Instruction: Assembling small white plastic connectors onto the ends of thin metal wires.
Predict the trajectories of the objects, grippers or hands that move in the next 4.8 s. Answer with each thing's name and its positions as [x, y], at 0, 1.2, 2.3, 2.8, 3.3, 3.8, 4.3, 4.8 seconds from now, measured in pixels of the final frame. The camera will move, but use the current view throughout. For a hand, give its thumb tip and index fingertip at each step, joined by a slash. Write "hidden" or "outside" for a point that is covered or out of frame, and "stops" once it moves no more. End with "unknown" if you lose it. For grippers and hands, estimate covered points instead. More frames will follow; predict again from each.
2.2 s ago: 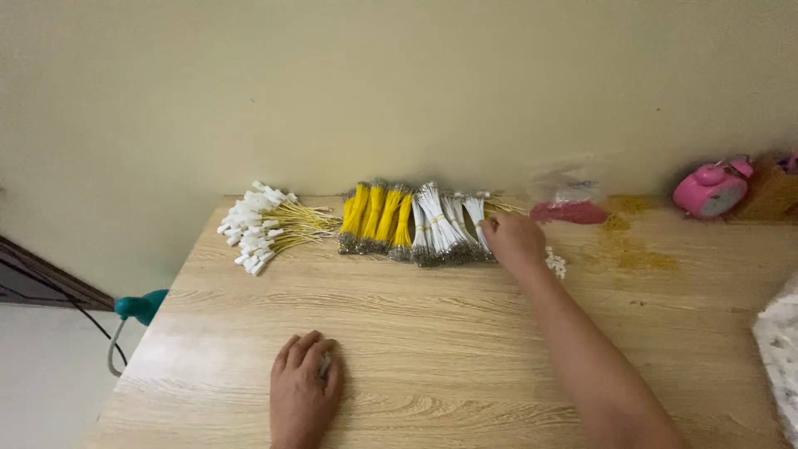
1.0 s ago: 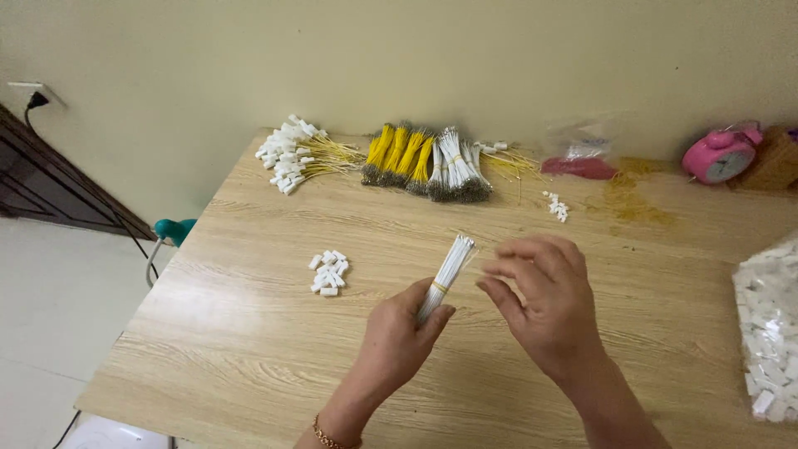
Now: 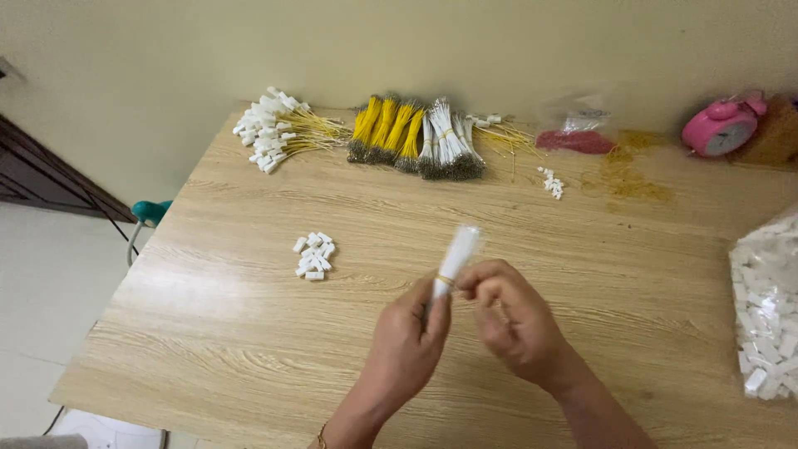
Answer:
bundle of white wires: [446, 279] [453, 288] [448, 280] [454, 295] [429, 297] [434, 280] [446, 294] [433, 295]
yellow rubber band: [445, 281] [457, 291] [450, 282] [457, 298] [431, 297] [438, 278] [450, 294] [449, 285]
left hand: [441, 294]/[445, 270] [456, 311]/[464, 286] [450, 304]/[439, 266] [441, 312]/[440, 281] [424, 322]/[445, 305] [435, 300]/[439, 269] [437, 317]/[443, 281] [425, 311]/[446, 284]
right hand: [481, 300]/[481, 306] [474, 301]/[478, 305] [485, 300]/[492, 296] [523, 296]/[512, 302] [502, 266]/[495, 283] [459, 300]/[462, 290] [523, 244]/[515, 255] [461, 292]/[456, 282]

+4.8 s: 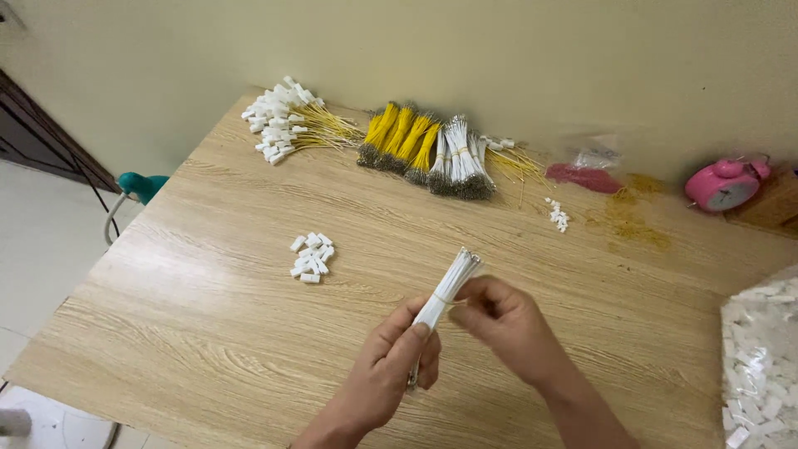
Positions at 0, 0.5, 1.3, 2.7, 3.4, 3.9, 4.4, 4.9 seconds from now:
bundle of white wires: [435, 309] [419, 302] [490, 324] [472, 338] stops
yellow rubber band: [446, 301] [478, 307] hidden hidden hidden hidden hidden hidden
small bunch of thin wires: hidden hidden hidden [470, 317] [486, 284] [485, 279] [478, 289] [475, 291]
white plastic connector: hidden hidden hidden hidden hidden [430, 272] [444, 282] [446, 289]
left hand: [424, 325]/[446, 299] [418, 321]/[425, 292] [453, 339]/[476, 318] [325, 248]/[324, 242] [339, 255]/[338, 249] [435, 280]/[439, 260] [445, 284]/[449, 274] [445, 284]/[450, 286]
right hand: [458, 309]/[454, 298] [495, 301]/[487, 306] [612, 236]/[612, 240] [468, 323]/[470, 318] [477, 294]/[470, 288] [465, 290]/[463, 290] [465, 292]/[458, 291] [463, 297]/[456, 293]

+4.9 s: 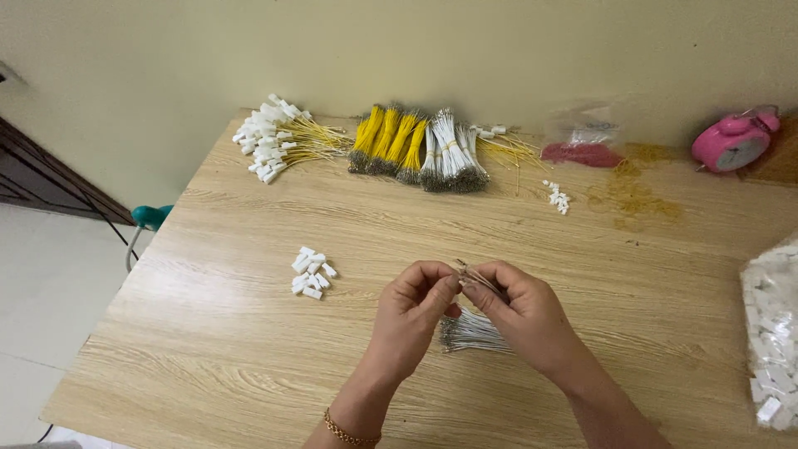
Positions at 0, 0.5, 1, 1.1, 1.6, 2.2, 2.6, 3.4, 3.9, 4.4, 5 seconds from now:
small bunch of thin wires: [484, 282] [494, 269] [500, 276] [503, 278] [499, 281] [491, 284] [489, 282] [477, 282] [471, 260] [500, 248] [512, 270]
white plastic connector: [453, 283] [459, 293] [457, 289] [448, 279] [451, 276] [454, 280] [452, 278] [454, 278] [447, 263] [445, 253] [445, 253]
left hand: [451, 278]/[456, 279] [455, 276]/[461, 283] [445, 273]/[453, 272] [436, 269]/[446, 261] [431, 268]/[440, 263] [434, 271]/[441, 268] [434, 271]/[441, 269] [441, 271]/[443, 269] [372, 249]/[366, 232] [333, 256]/[331, 251] [449, 265]/[455, 252]
right hand: [471, 289]/[466, 285] [482, 278]/[479, 285] [478, 286]/[475, 284] [480, 287]/[478, 285] [479, 287]/[476, 282] [477, 287]/[477, 284] [475, 285]/[477, 288] [468, 287]/[471, 281] [469, 268]/[475, 268] [491, 255]/[484, 246] [490, 276]/[485, 273]

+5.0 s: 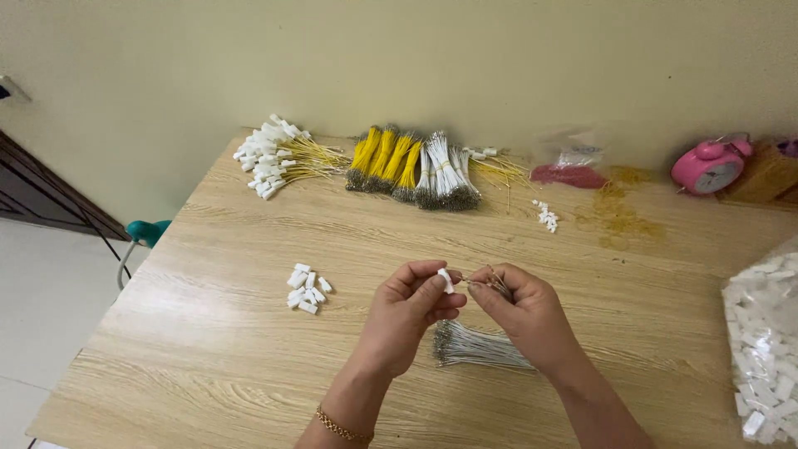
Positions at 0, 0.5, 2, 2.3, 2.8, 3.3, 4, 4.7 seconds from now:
small bunch of thin wires: [497, 284] [487, 293] [466, 266] [485, 259] [477, 293] [474, 297] [488, 297] [490, 296]
left hand: [437, 278]/[444, 266] [428, 276]/[435, 268] [346, 281]/[331, 269] [332, 287]/[329, 286] [375, 280]/[369, 278] [453, 296]/[459, 295] [432, 282]/[438, 268] [436, 287]/[437, 280]
right hand: [477, 290]/[472, 287] [470, 297]/[473, 291] [460, 269]/[467, 276] [478, 265]/[482, 261] [473, 299]/[466, 305] [473, 303]/[465, 306] [473, 303]/[470, 302] [472, 302]/[473, 302]

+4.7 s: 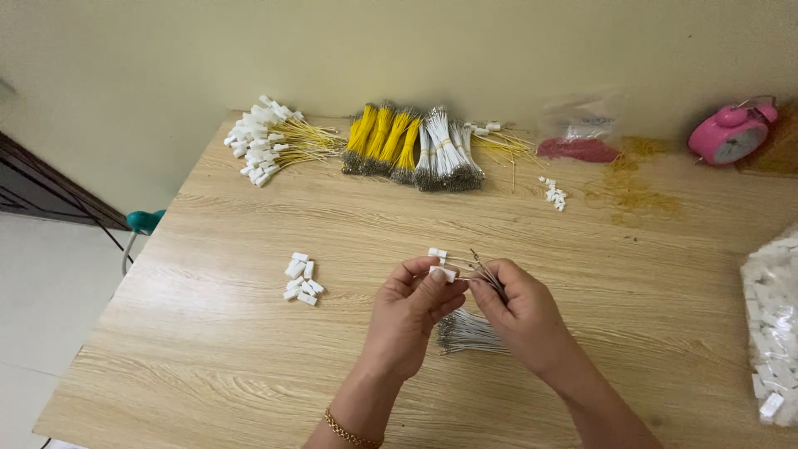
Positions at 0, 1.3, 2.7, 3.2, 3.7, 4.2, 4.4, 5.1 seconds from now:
small bunch of thin wires: [491, 278] [496, 253] [484, 287] [487, 285] [470, 258] [489, 249] [492, 252] [489, 280]
white plastic connector: hidden hidden [451, 289] [458, 290] [445, 261] [483, 230] stops
left hand: [436, 272]/[437, 264] [317, 252]/[316, 244] [443, 293]/[455, 279] [445, 289]/[453, 280] [341, 248]/[326, 235] [305, 260]/[300, 261] [318, 247]/[309, 250] [427, 258]/[443, 261]
right hand: [473, 286]/[474, 285] [483, 260]/[480, 257] [475, 293]/[479, 295] [474, 294]/[481, 297] [469, 263]/[475, 266] [477, 255]/[475, 243] [484, 260]/[479, 259] [476, 287]/[478, 278]

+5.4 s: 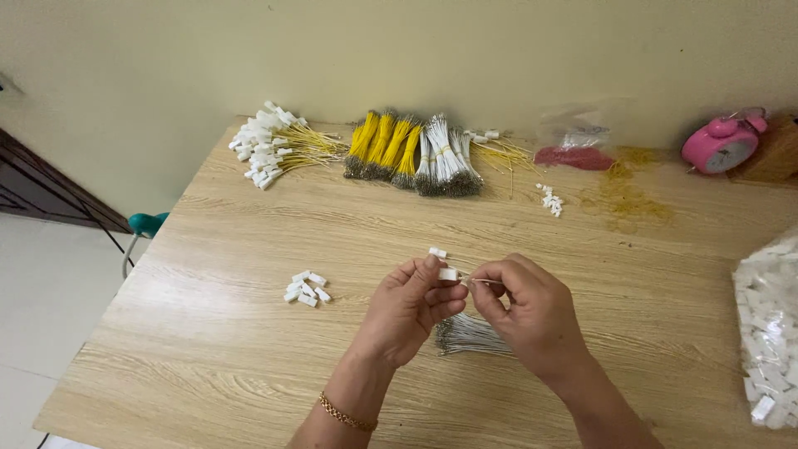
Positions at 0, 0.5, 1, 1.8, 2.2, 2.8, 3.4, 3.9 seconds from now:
small bunch of thin wires: [486, 281] [486, 282] [483, 252] [490, 269] [478, 283] [474, 285] [468, 279] [475, 262]
white plastic connector: [448, 274] [454, 277] [455, 255] stops
white plastic connector: hidden hidden hidden [362, 256] [450, 271] [452, 273] [450, 272] [456, 257]
left hand: [427, 258]/[442, 268] [435, 262]/[448, 272] [386, 261]/[376, 240] [360, 266]/[366, 251] [444, 272]/[445, 250] [449, 279]/[452, 255] [452, 277]/[452, 260] [412, 269]/[399, 237]
right hand: [474, 288]/[477, 279] [472, 287]/[475, 281] [482, 256]/[476, 250] [484, 279]/[478, 270] [490, 290]/[487, 288] [474, 293]/[481, 288] [469, 287]/[477, 281] [470, 271]/[471, 262]

